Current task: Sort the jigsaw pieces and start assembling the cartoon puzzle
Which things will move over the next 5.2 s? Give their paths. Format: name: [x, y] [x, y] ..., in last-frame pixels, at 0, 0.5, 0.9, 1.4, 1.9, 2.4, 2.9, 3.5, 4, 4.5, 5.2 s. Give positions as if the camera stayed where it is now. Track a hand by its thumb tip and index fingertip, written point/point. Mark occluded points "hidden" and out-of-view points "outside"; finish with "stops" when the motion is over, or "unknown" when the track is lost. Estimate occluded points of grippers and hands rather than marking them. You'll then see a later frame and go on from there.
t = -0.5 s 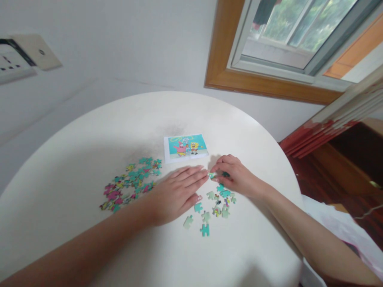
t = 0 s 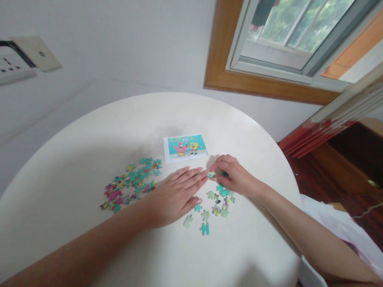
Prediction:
turquoise edge puzzle piece: hidden hidden hidden hidden hidden hidden hidden [220, 162] [220, 162] [221, 162] [216, 169]
right hand: [212, 178]/[210, 172] [211, 180]/[209, 173] [221, 182]/[212, 176] [222, 191]/[212, 179] [219, 186]/[211, 180] [228, 170]/[216, 166] [223, 177]/[210, 177] [243, 150]/[234, 147] [236, 160]/[229, 159] [221, 163]/[220, 161] [219, 168]/[216, 168]

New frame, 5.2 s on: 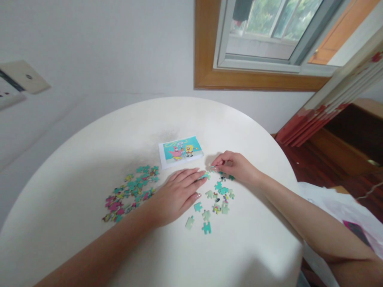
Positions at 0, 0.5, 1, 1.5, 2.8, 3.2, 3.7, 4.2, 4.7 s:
left hand: [200, 195]/[208, 181] [199, 195]/[208, 181] [199, 195]/[208, 181] [199, 195]/[208, 181] [199, 194]/[208, 181] [199, 194]/[208, 181] [169, 171]/[182, 174] [168, 176]/[179, 185] [175, 179]/[190, 180]
right hand: [215, 167]/[212, 168] [212, 171]/[211, 174] [211, 172]/[209, 172] [221, 170]/[215, 169] [228, 162]/[221, 165] [227, 164]/[220, 166] [221, 172]/[214, 172] [227, 166]/[218, 165] [229, 165]/[218, 165]

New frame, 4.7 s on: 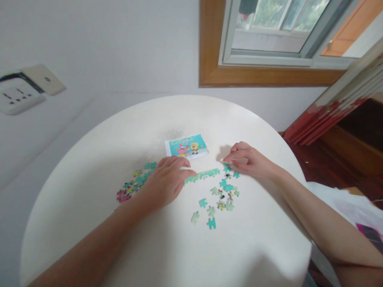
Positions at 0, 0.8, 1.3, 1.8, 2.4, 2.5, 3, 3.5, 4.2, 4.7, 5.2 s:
left hand: [181, 175]/[195, 176] [196, 184]/[206, 174] [203, 183]/[212, 172] [194, 181]/[199, 169] [191, 179]/[198, 172] stops
right hand: [234, 163]/[223, 162] [233, 163]/[223, 162] [230, 169]/[221, 167] [241, 155]/[227, 157] [239, 160]/[228, 161] [237, 162]/[228, 161] [236, 164]/[227, 162] [239, 162]/[229, 162] [242, 173]/[235, 173] [240, 175]/[235, 175] [232, 165]/[222, 164]

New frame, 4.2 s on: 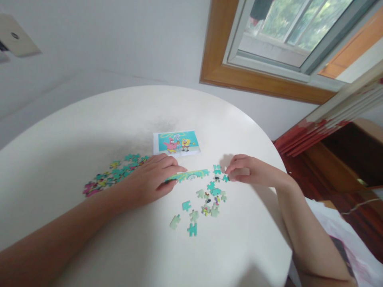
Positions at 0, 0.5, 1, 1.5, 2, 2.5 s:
turquoise puzzle piece: [217, 171] [217, 171] [217, 171] [221, 180] hidden hidden
black and white patterned puzzle piece: [217, 179] [217, 179] [217, 179] [219, 188] [221, 191] [221, 191]
right hand: [232, 178]/[225, 177] [230, 180]/[225, 180] [222, 169]/[213, 166] [227, 184]/[218, 180] [215, 189]/[208, 186] [221, 184]/[217, 184]

